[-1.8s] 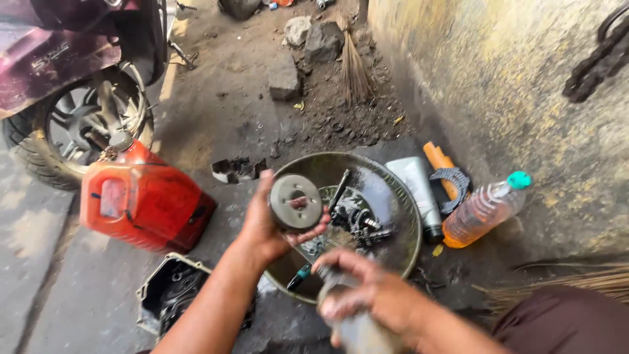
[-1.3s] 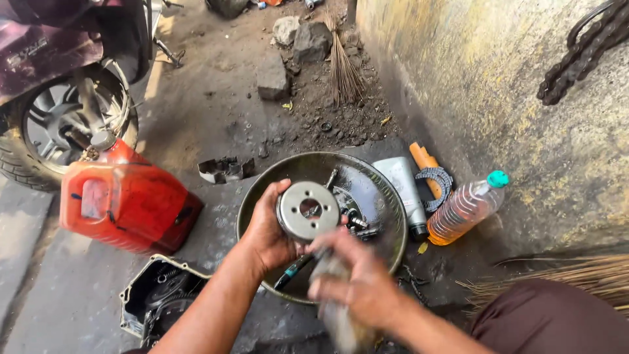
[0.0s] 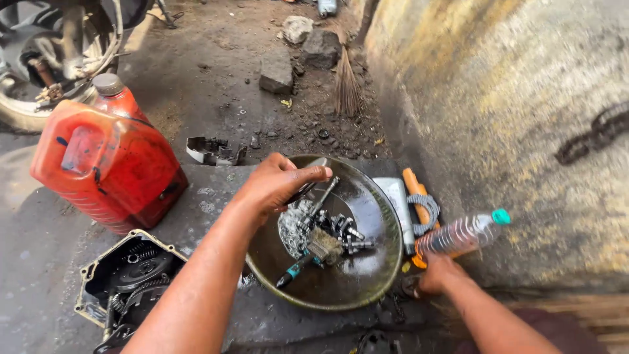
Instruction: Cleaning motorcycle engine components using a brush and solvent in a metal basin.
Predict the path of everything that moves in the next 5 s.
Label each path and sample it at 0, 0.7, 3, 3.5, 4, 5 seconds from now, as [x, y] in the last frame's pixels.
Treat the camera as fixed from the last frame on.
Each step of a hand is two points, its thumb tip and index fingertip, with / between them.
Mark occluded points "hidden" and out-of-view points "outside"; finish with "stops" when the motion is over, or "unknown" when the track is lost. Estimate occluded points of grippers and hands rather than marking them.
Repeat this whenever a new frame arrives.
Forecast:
round metal clutch plate: [307, 180] [324, 207] [40, 328] outside hidden hidden
small grimy solvent bottle: [414, 286] [405, 269] stops
brush with teal and black handle: [309, 259] [309, 259] [309, 259] [309, 259] [309, 259] [404, 164]
left hand: [326, 171]/[300, 177] [353, 217]/[318, 179] [74, 333]/[19, 314] [79, 339]/[58, 336] outside [300, 229]/[291, 222]
right hand: [420, 288]/[426, 255] [422, 236]/[429, 204] unknown

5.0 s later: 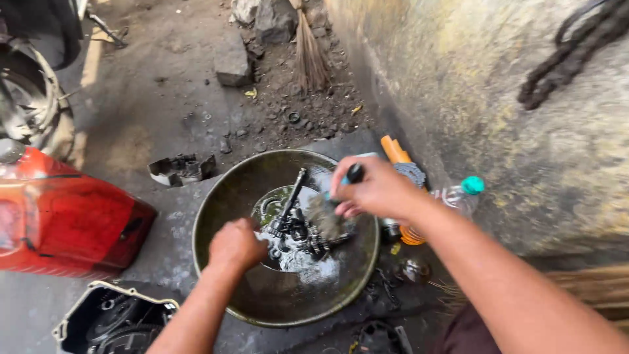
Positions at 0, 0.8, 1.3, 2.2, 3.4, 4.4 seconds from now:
brush with teal and black handle: [337, 202] [295, 221] [322, 194] [313, 183] [317, 207] [320, 199]
steel gear shaft: [289, 205] [297, 148] [226, 149] [251, 180] [239, 188] [232, 178]
left hand: [265, 244]/[255, 233] [296, 160]/[278, 155] [239, 148]/[247, 150] [266, 181]/[279, 182] [261, 179]/[269, 177] [254, 177]/[265, 178]
right hand: [328, 193]/[330, 193] [302, 235]/[301, 228] [316, 208]/[316, 195] [296, 191]/[298, 186] [305, 215]/[304, 205] [304, 208]/[306, 200]

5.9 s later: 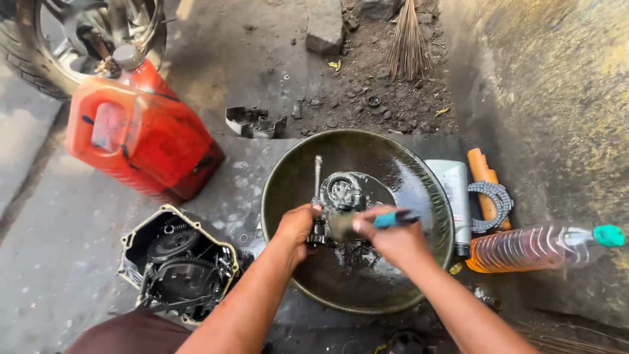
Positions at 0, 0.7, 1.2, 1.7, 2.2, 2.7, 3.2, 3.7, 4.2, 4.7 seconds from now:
brush with teal and black handle: [369, 222] [365, 228] [360, 247] [357, 229] [370, 228] [357, 232] [359, 223] [367, 219] [367, 210] [369, 226]
steel gear shaft: [316, 203] [311, 206] [312, 195] [319, 194] [313, 237] [315, 239] [309, 235] [311, 233] [311, 228] [318, 209]
left hand: [319, 207]/[325, 208] [314, 203]/[322, 204] [316, 200]/[320, 202] [323, 205]/[332, 209] [323, 214]/[332, 220] [321, 210]/[330, 217] stops
right hand: [349, 233]/[353, 227] [344, 230]/[347, 226] [352, 249]/[354, 242] [344, 229]/[348, 223] [351, 233]/[354, 228] [343, 234]/[344, 225] [347, 224]/[349, 217] [348, 232]/[350, 224] [349, 219]/[350, 212] [352, 238]/[355, 231]

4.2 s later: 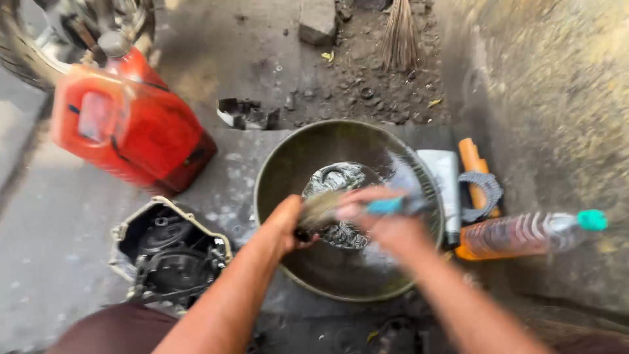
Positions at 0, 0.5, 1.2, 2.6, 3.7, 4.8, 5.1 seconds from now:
brush with teal and black handle: [359, 207] [361, 224] [368, 214] [387, 222] [364, 234] [387, 233] [386, 214]
steel gear shaft: [304, 226] [311, 207] [305, 232] [322, 193] [311, 191] [329, 185] [313, 193]
left hand: [310, 209]/[320, 215] [314, 208]/[318, 213] [303, 209]/[312, 218] [325, 187]/[341, 185] [316, 184]/[325, 183] [324, 177]/[347, 174] [325, 182]/[339, 180]
right hand: [341, 217]/[342, 209] [344, 236]/[347, 229] [343, 220]/[347, 215] [372, 213]/[379, 207] [360, 229]/[363, 227] [374, 223]/[378, 212] [367, 216]/[371, 204]

